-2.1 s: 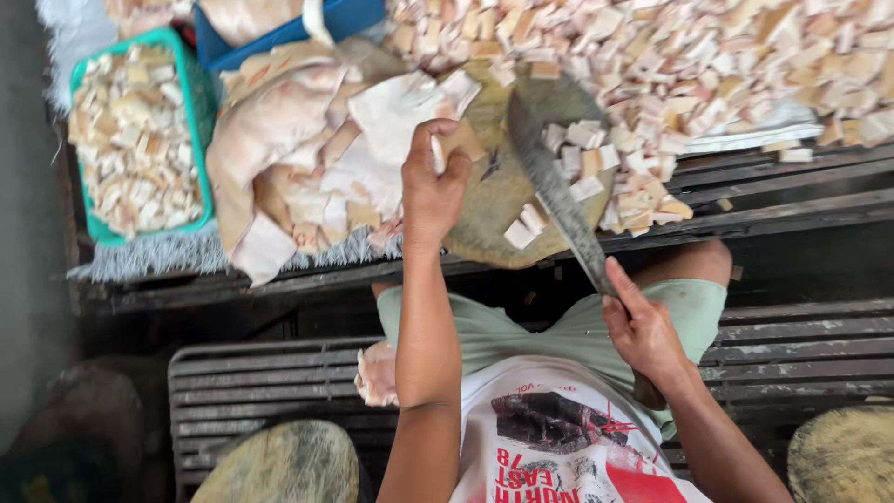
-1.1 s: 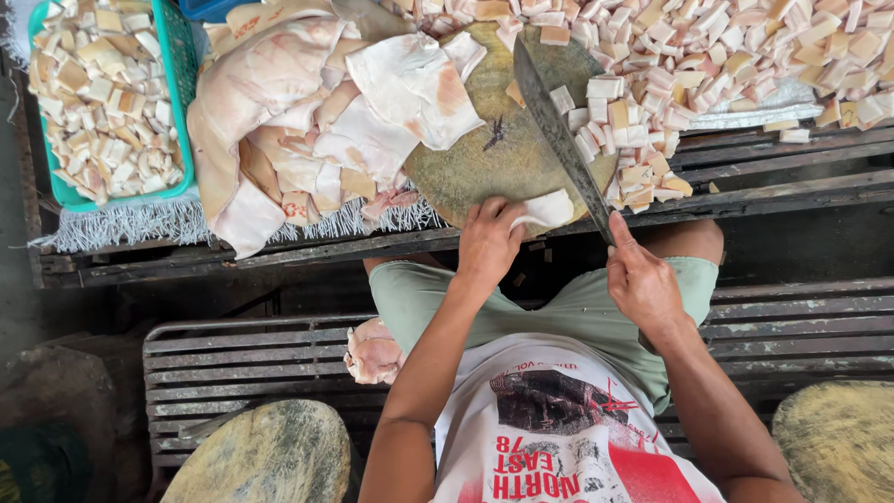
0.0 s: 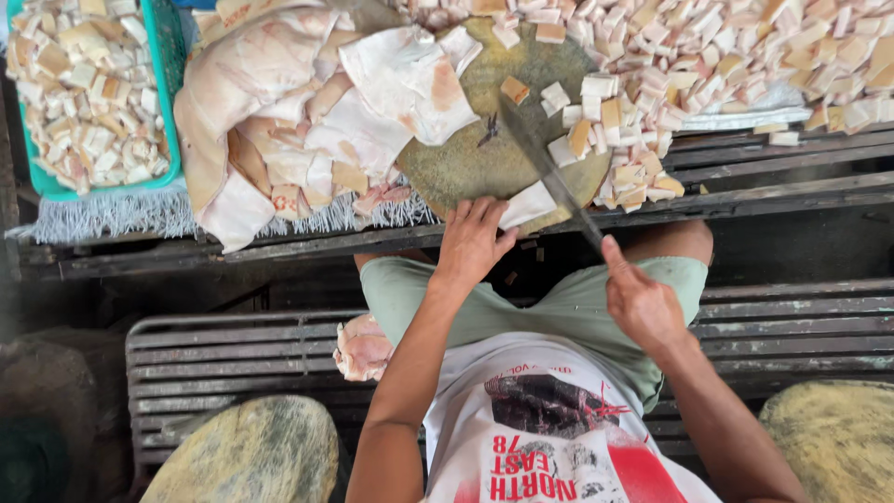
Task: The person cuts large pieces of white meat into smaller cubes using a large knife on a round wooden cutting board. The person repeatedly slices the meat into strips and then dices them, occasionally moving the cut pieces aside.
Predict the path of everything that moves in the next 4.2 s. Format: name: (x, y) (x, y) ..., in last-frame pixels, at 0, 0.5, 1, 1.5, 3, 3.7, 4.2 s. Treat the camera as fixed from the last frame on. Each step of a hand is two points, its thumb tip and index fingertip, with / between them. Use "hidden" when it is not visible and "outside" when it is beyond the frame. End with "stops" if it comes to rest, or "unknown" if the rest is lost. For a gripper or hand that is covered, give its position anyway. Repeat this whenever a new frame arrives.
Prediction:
large knife with wooden handle: (562, 193) (552, 196) (547, 198) (546, 205) (561, 121) (632, 149) (597, 160)
squarish slab of white pork skin: (409, 82) (409, 82) (409, 82) (409, 82) (426, 65) (534, 137) (525, 184)
left hand: (515, 227)/(505, 199) (520, 225)/(507, 202) (521, 225)/(509, 203) (516, 228)/(505, 206) (403, 38)/(366, 35) (515, 181)/(497, 173) (505, 209)/(489, 186)
right hand: (615, 275)/(609, 231) (603, 280)/(597, 235) (601, 287)/(593, 243) (602, 289)/(595, 247) (576, 180)/(583, 134) (645, 229)/(661, 185) (626, 246)/(630, 204)

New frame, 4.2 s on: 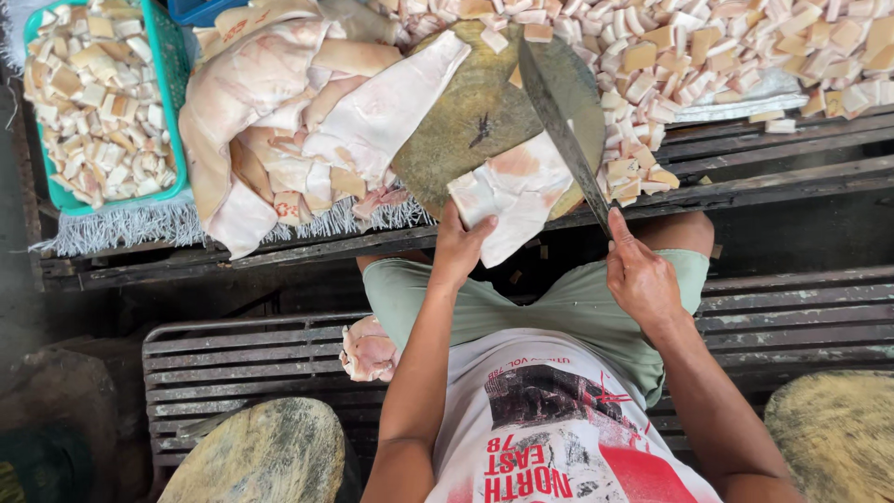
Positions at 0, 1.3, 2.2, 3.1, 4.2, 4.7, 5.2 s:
large knife with wooden handle: (581, 168) (553, 180) (577, 158) (564, 178) (736, 146) (524, 171) (550, 154)
left hand: (493, 218)/(478, 195) (506, 211)/(490, 194) (505, 203)/(490, 184) (496, 195)/(479, 181) (474, 189)/(446, 176) (516, 174)/(498, 156) (473, 195)/(466, 180)
right hand: (613, 251)/(615, 210) (601, 269)/(593, 224) (606, 240)/(607, 197) (593, 253)/(588, 212) (652, 270)/(712, 250) (563, 244)/(557, 197) (592, 230)/(588, 184)

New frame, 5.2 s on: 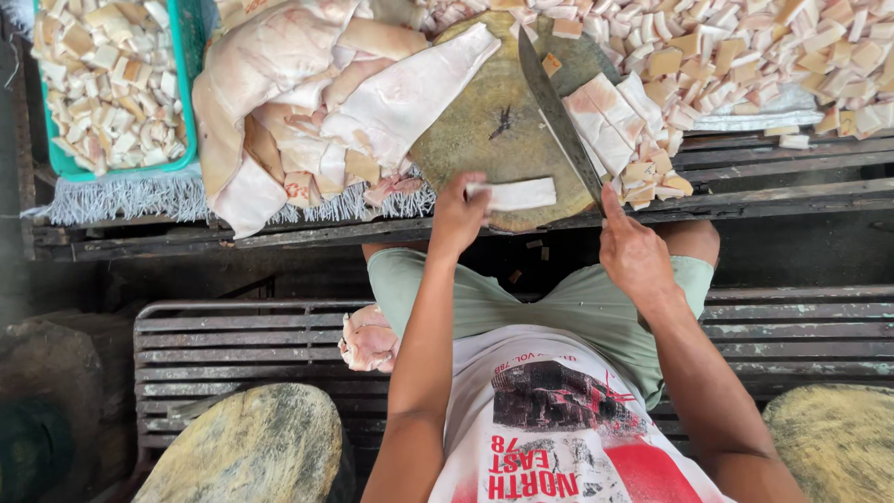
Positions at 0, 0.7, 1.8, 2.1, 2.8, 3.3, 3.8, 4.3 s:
large knife with wooden handle: (574, 151) (555, 185) (542, 195) (591, 183) (608, 177) (550, 161) (636, 152) (623, 154)
long strip of white pork skin: (513, 194) (521, 197) (514, 200) (519, 188) (529, 159) (526, 183) (525, 198) (518, 197)
left hand: (492, 187)/(485, 173) (490, 231)/(485, 204) (499, 218)/(492, 200) (536, 220)/(505, 176) (536, 165)/(523, 155) (516, 195)/(509, 182) (508, 228)/(503, 201) (508, 220)/(502, 199)
right hand: (610, 229)/(611, 182) (605, 279)/(606, 233) (595, 280)/(588, 238) (625, 269)/(625, 217) (625, 256)/(638, 211) (589, 247)/(583, 200) (641, 261)/(667, 222) (645, 267)/(664, 227)

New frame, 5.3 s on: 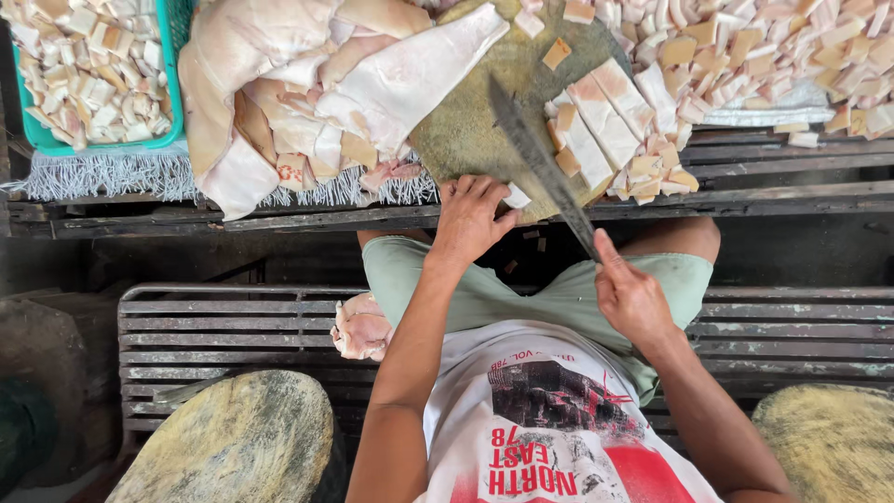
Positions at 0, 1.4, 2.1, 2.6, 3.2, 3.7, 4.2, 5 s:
large knife with wooden handle: (556, 189) (623, 165) (596, 167) (570, 172) (603, 150) (647, 129) (650, 134) (550, 172)
long strip of white pork skin: (581, 142) (564, 85) (523, 87) (507, 90) (547, 168) (536, 173) (527, 176) (515, 184)
left hand: (516, 211)/(506, 191) (542, 76)/(536, 52) (509, 98)/(504, 72) (485, 103)/(487, 63) (521, 175)/(529, 152) (497, 205)/(494, 175) (504, 203)/(500, 176) (503, 188)/(500, 180)
right hand: (601, 269)/(603, 223) (634, 242)/(651, 197) (611, 240)/(623, 192) (608, 251)/(609, 203) (630, 240)/(638, 191) (643, 253)/(657, 220) (644, 261)/(672, 226) (603, 267)/(597, 224)

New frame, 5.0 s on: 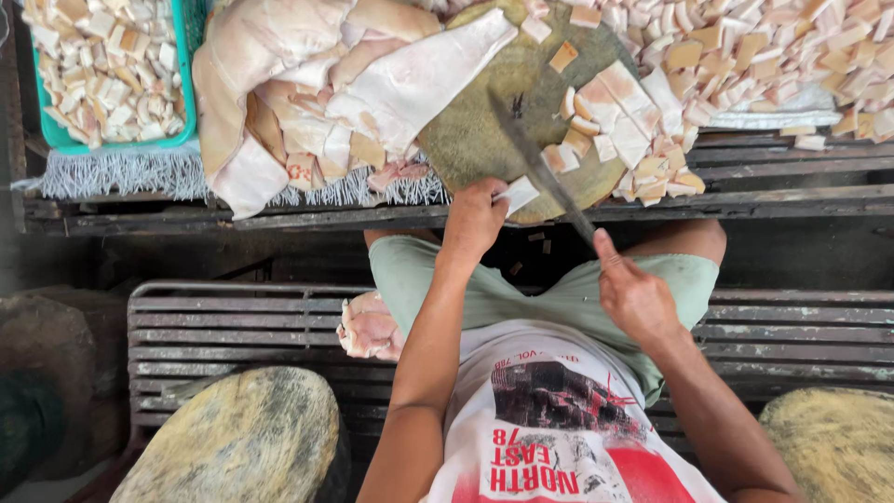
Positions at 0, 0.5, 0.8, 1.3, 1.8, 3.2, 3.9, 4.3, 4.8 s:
large knife with wooden handle: (552, 182) (548, 193) (598, 164) (692, 157) (715, 173) (670, 138) (557, 184) (631, 144) (615, 151)
pinkish-white strip of pork skin: (630, 98) (630, 98) (630, 98) (630, 98) (637, 105) (538, 189) (538, 188) (532, 187) (527, 192)
left hand: (506, 197)/(503, 189) (506, 198)/(499, 190) (502, 207)/(488, 193) (576, 116)/(580, 92) (619, 83)/(625, 64) (513, 216)/(513, 174) (520, 209)/(515, 189) (521, 204)/(514, 189) (520, 213)/(502, 188)
right hand: (606, 275)/(599, 233) (602, 280)/(596, 234) (618, 283)/(633, 245) (682, 245)/(713, 200) (696, 245)/(729, 206) (662, 264)/(695, 237) (614, 277)/(610, 234) (641, 260)/(666, 238) (627, 280)/(646, 238)

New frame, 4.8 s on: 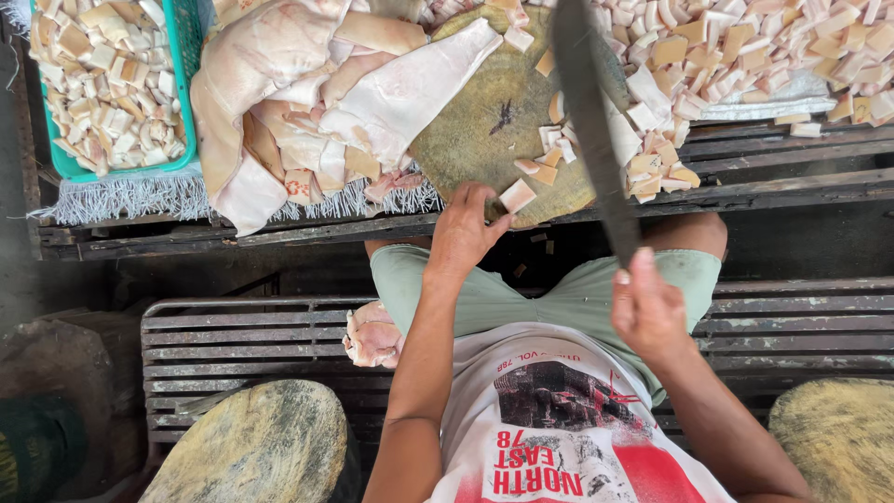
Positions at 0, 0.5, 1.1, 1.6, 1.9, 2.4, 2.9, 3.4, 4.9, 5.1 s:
large knife with wooden handle: (598, 154) (651, 166) (698, 164) (561, 231) (581, 178) (617, 138) (606, 139) (579, 168) (562, 188) (647, 173)
pork skin strip with a pink end: (617, 133) (617, 133) (632, 115) (495, 47) (541, 163) (543, 187) (531, 192) (525, 198) (523, 187) hidden
left hand: (509, 218)/(490, 194) (558, 127)/(576, 110) (602, 108)/(601, 107) (482, 40)/(485, 38) (528, 160)/(537, 148) (526, 210)/(528, 174) (519, 220)/(513, 182) (508, 219)/(502, 197) (521, 211)/(508, 184) (561, 160)/(562, 145)
right hand: (618, 281)/(632, 238) (657, 245)/(679, 200) (689, 238)/(716, 197) (610, 294)/(603, 247) (625, 257)/(621, 214) (646, 252)/(667, 215) (648, 265)/(658, 220) (627, 268)/(634, 227) (607, 274)/(608, 228) (652, 253)/(673, 208)

